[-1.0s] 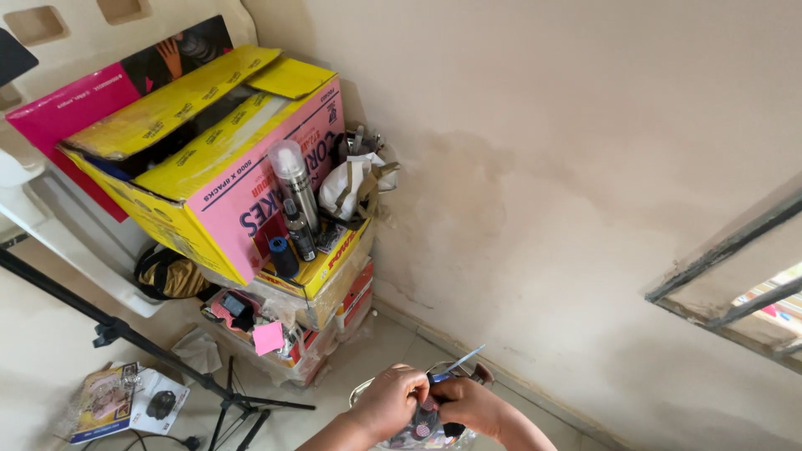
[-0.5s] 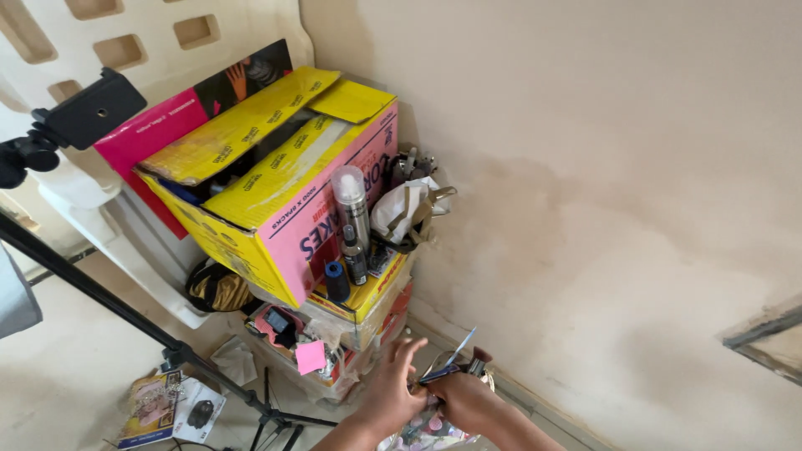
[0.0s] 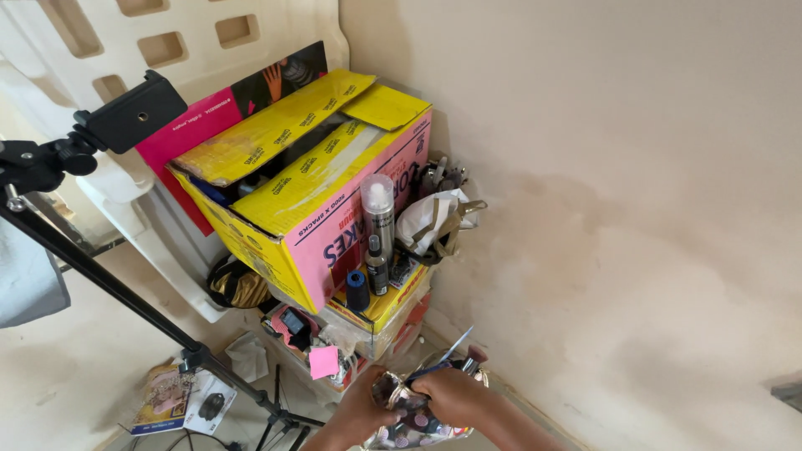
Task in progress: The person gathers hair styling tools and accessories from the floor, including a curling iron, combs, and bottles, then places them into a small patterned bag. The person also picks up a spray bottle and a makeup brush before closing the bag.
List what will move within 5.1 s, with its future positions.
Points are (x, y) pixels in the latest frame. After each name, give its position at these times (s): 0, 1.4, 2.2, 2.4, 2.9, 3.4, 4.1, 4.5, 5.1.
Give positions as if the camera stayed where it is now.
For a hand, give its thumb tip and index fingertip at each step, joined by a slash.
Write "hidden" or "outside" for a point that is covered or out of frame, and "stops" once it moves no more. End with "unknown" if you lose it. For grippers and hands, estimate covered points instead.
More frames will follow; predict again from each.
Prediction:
polka-dot cosmetic bag: (420, 416) (462, 371) (443, 358) (444, 368) (444, 359) (448, 341) (447, 345) (457, 345) (460, 351)
small blue and white packet: (401, 272) (401, 272) (401, 272) (418, 289) (432, 277) (458, 274) (461, 295) (460, 290) (473, 295)
left hand: (397, 417)/(389, 373) (453, 370)/(445, 358) (431, 380)/(419, 378) (432, 388)/(421, 387) (431, 376)/(419, 373) (436, 348)/(426, 345) (436, 340)/(426, 334) (442, 343)/(435, 335) (449, 343)/(436, 340)
right hand: (437, 405)/(425, 402) (446, 355)/(437, 355) (414, 290)/(411, 290) (425, 298)/(416, 295) (427, 282)/(415, 280) (440, 294)/(430, 292) (442, 324)/(428, 318) (436, 322)/(425, 316) (447, 327)/(433, 323)

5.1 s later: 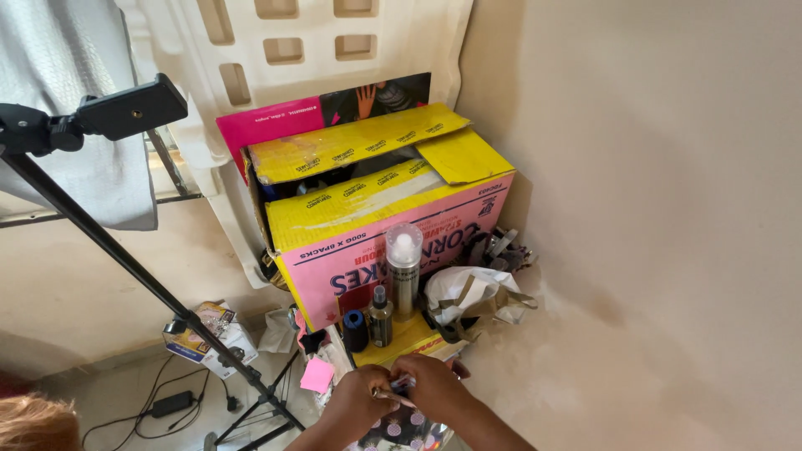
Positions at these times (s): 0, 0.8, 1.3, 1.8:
polka-dot cosmetic bag: (403, 423) (404, 399) (444, 264) (468, 151)
left hand: (395, 408)/(385, 397) (403, 369)/(394, 360) (439, 223)/(428, 223) (453, 133)/(441, 110)
right hand: (406, 390)/(395, 377) (405, 353)/(407, 350) (458, 237)/(470, 201) (464, 156)/(487, 95)

